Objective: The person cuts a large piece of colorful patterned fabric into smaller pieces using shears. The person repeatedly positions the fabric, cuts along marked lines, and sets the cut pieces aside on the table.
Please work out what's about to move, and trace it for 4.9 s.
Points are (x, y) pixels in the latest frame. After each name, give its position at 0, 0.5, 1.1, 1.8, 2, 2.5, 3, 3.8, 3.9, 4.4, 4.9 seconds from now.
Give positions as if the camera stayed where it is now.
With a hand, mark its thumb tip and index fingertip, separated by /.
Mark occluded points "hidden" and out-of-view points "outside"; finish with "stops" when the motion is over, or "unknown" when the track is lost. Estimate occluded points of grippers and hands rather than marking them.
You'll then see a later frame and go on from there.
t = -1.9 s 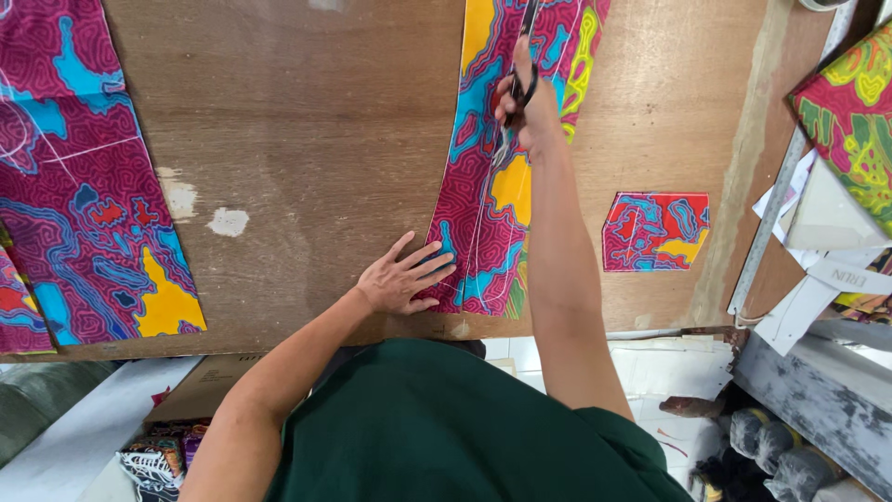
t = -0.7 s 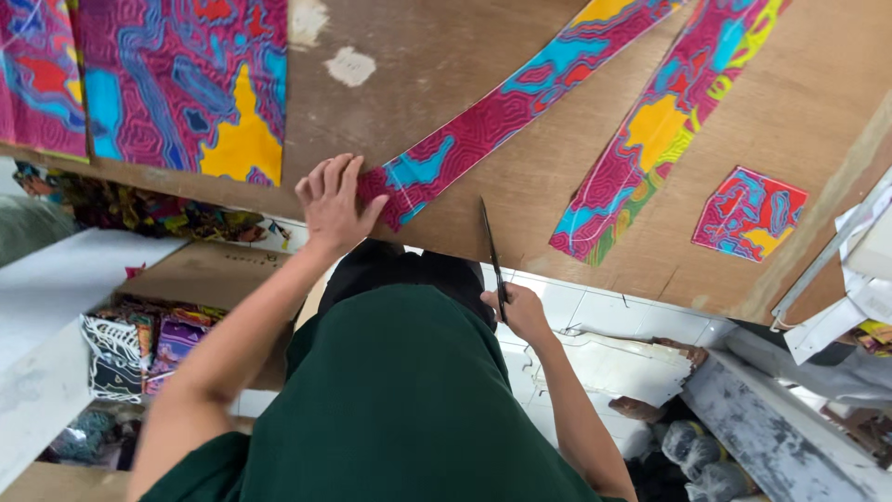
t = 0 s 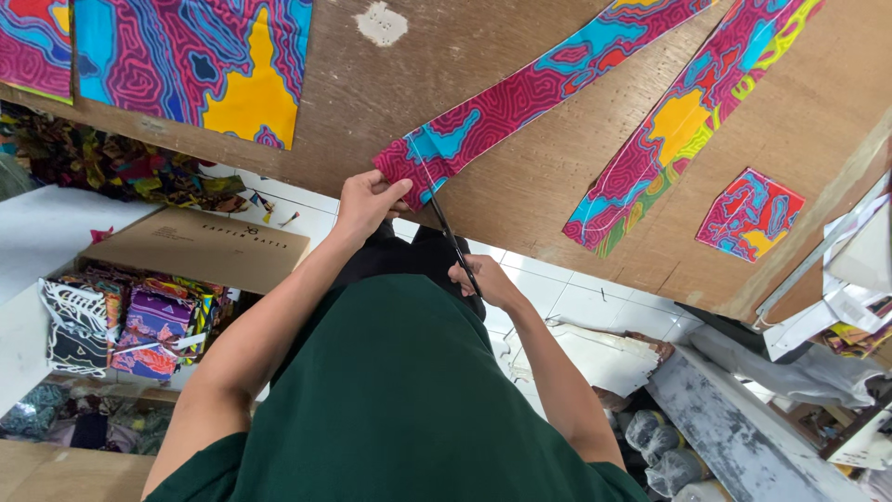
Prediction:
black-handled shears: (452, 241) (452, 237) (433, 213) (516, 233) (532, 230) (601, 192) (585, 144) (582, 124) (581, 121) (598, 156) (623, 237)
patterned fabric strip with square ends: (544, 84) (543, 86) (550, 74) (570, 75) (569, 77) (447, 114) (428, 124) (420, 129) (418, 130) (378, 87) outside
small blue and magenta fabric scrap: hidden hidden hidden hidden hidden hidden hidden (583, 61) (583, 61) (583, 61) (550, 87)
left hand: (405, 183)/(406, 185) (400, 184)/(401, 189) (396, 186)/(397, 190) (367, 198)/(365, 174) (429, 209)/(439, 167) (438, 153)/(448, 113) (539, 101)/(550, 51) (541, 104)/(546, 47) (541, 104)/(544, 46) (510, 27)/outside (547, 148)/(571, 129)
right hand: (449, 269)/(457, 281) (448, 265)/(459, 279) (429, 243)/(443, 258) (500, 266)/(505, 276) (516, 264)/(524, 275) (583, 223)/(586, 241) (590, 183)/(600, 198) (583, 162)/(602, 178) (582, 160)/(602, 177) (589, 198)/(605, 210) (595, 259)/(590, 275)

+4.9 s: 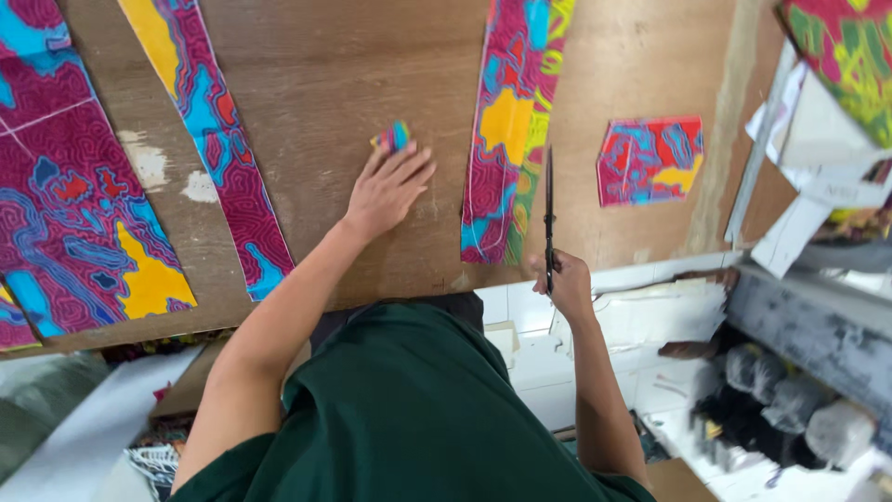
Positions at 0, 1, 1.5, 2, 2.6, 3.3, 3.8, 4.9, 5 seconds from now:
black-handled shears: (549, 223) (512, 283) (504, 283) (496, 272) (492, 237) (493, 217) (543, 278) (473, 182) (476, 171)
curved patterned fabric strip with rounded ends: (505, 84) (505, 84) (505, 84) (521, 135) (520, 128) (519, 119) (507, 108) stops
left hand: (421, 191)/(432, 165) (449, 267)/(456, 269) (481, 246)/(481, 258) (480, 251)/(478, 266) (480, 258)/(476, 271) (471, 264)/(468, 276) (335, 332)/(322, 327) (484, 26)/outside outside
right hand: (530, 258)/(537, 273) (515, 316)/(517, 326) (503, 317)/(511, 328) (492, 297)/(497, 313) (491, 268)/(490, 288) (483, 247)/(486, 265) (527, 303)/(525, 317) (463, 205)/(458, 228) (464, 194)/(458, 219)

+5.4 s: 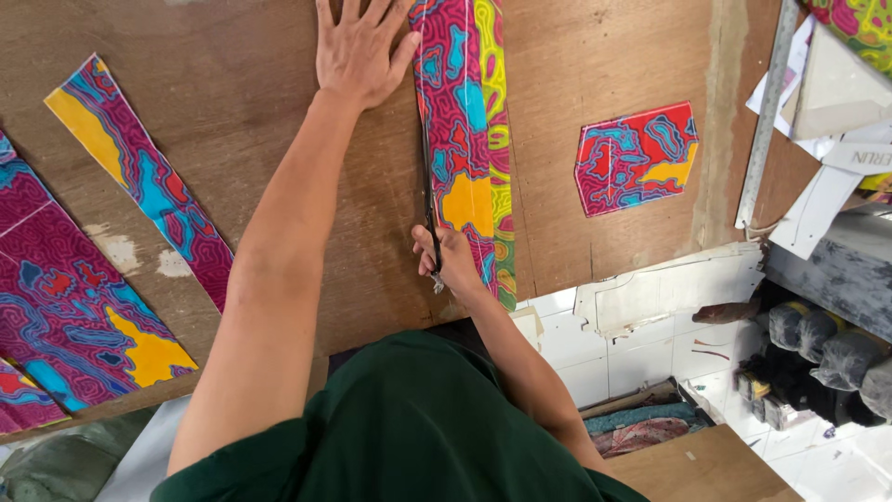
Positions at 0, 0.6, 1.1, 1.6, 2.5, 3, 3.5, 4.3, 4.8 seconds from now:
black-handled shears: (429, 198) (423, 182) (423, 156) (419, 124) (413, 66) (416, 53) (540, 246) (550, 294) (570, 281)
curved patterned fabric strip with rounded ends: (454, 153) (454, 153) (454, 153) (454, 153) (454, 153) (454, 153) (454, 153) (454, 153) (403, 124)
left hand: (413, 35)/outside (408, 32)/outside (403, 31)/outside (398, 32)/outside (394, 38)/outside (396, 41)/outside (372, 161)/(370, 154) (375, 224)/(371, 193) (394, 113)/(375, 60)
right hand: (417, 229)/(422, 252) (413, 213)/(419, 238) (412, 187)/(417, 215) (407, 152)/(409, 186) (401, 90)/(398, 133) (406, 76)/(406, 119) (517, 281)/(514, 290) (526, 316)/(522, 326) (549, 314)/(554, 327)

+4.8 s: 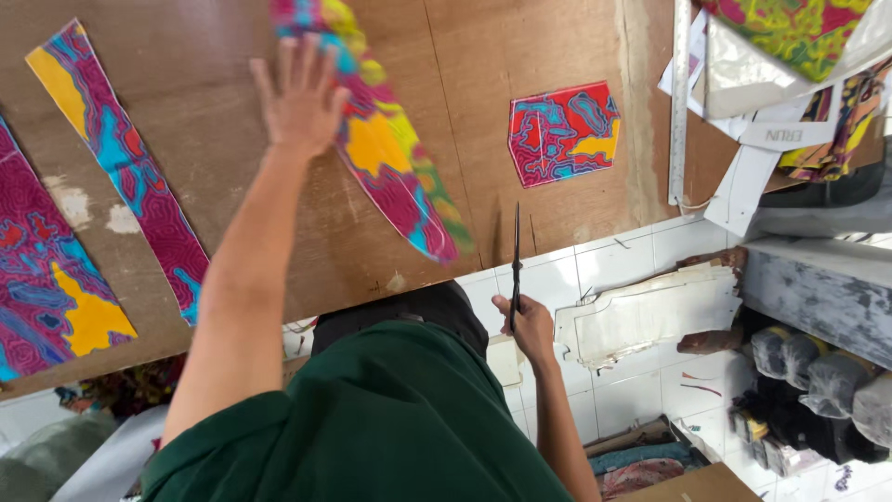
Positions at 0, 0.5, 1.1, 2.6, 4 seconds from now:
black-handled shears: (516, 268) (489, 292) (412, 292) (463, 272) (457, 257)
curved patterned fabric strip with rounded ends: (360, 112) (292, 112) (311, 129) stops
left hand: (347, 93)/(334, 49) (405, 232)/(427, 204) (408, 236)/(430, 201) (415, 240)/(430, 197) (396, 240)/(381, 190)
right hand: (494, 299)/(503, 318) (466, 316)/(464, 330) (394, 311)/(385, 327) (461, 307)/(478, 320) (463, 292)/(489, 300)

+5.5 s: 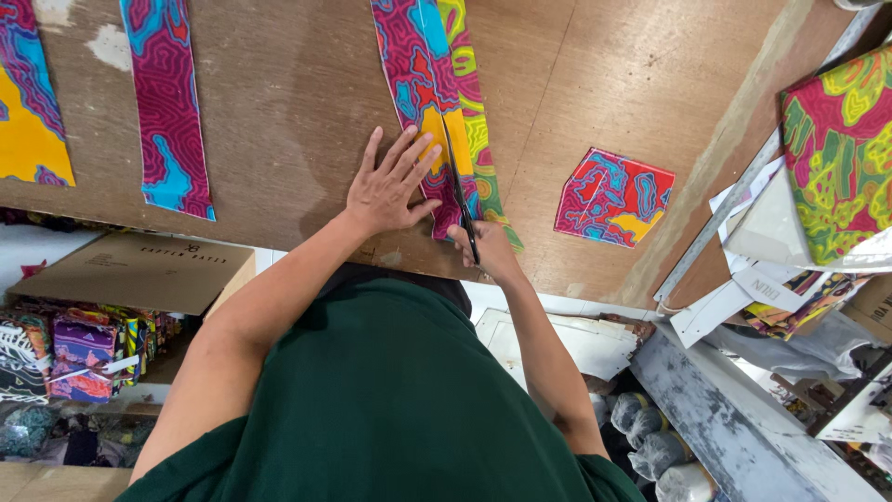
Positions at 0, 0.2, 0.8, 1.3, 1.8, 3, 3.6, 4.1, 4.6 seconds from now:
black-handled shears: (460, 195) (459, 192) (447, 145) (448, 149) (439, 103) (423, 32) (449, 9) outside outside
right hand: (450, 230)/(462, 248) (448, 222)/(459, 242) (435, 177)/(445, 201) (440, 180)/(447, 203) (428, 133)/(437, 162) (408, 52)/(420, 93) (442, 35)/(461, 69) (452, 28)/(478, 59) (466, 21)/(494, 42)

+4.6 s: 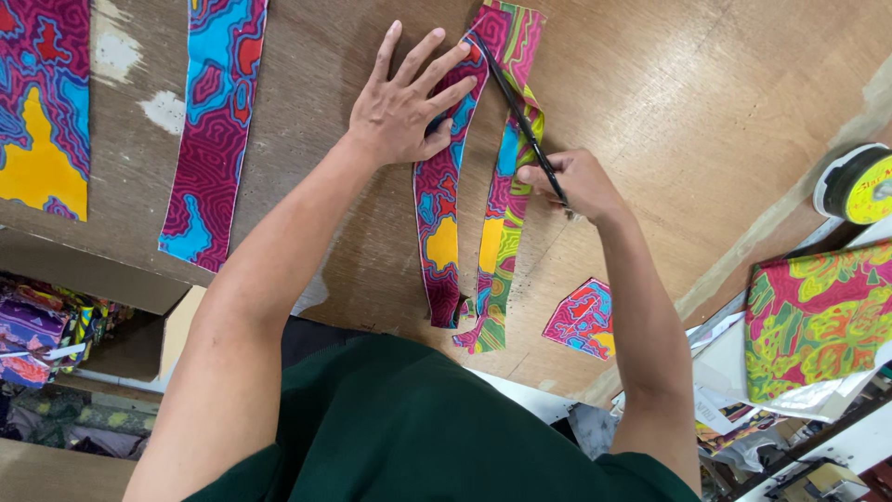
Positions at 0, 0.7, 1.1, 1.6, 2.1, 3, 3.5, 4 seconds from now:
black-handled shears: (527, 128) (527, 113) (537, 130) (606, 290) (569, 244) (601, 208) stops
patterned fabric strip with square ends: (220, 95) (220, 95) (220, 95) (220, 95) (220, 95) (216, 41) (313, 162) (298, 170)
curved patterned fabric strip with rounded ends: (436, 188) (436, 188) (428, 188) (432, 159) (432, 159) (454, 155) (477, 199) (366, 186)
long green and magenta fabric offcut: (507, 174) (507, 174) (507, 174) (513, 247) (435, 314) hidden hidden hidden
left hand: (446, 128)/(467, 83) (442, 129)/(467, 87) (439, 123)/(459, 82) (504, 274)/(541, 232) (410, 340)/(444, 347) (204, 237)/(207, 224) (434, 259)/(452, 288) (301, 79)/(307, 55)
right hand: (520, 174)/(541, 191) (528, 165)/(550, 177) (541, 190)/(569, 201) (568, 318)/(571, 330) (534, 265)/(566, 280) (438, 292)/(456, 291) (438, 327)/(437, 313) (405, 321)/(407, 322)

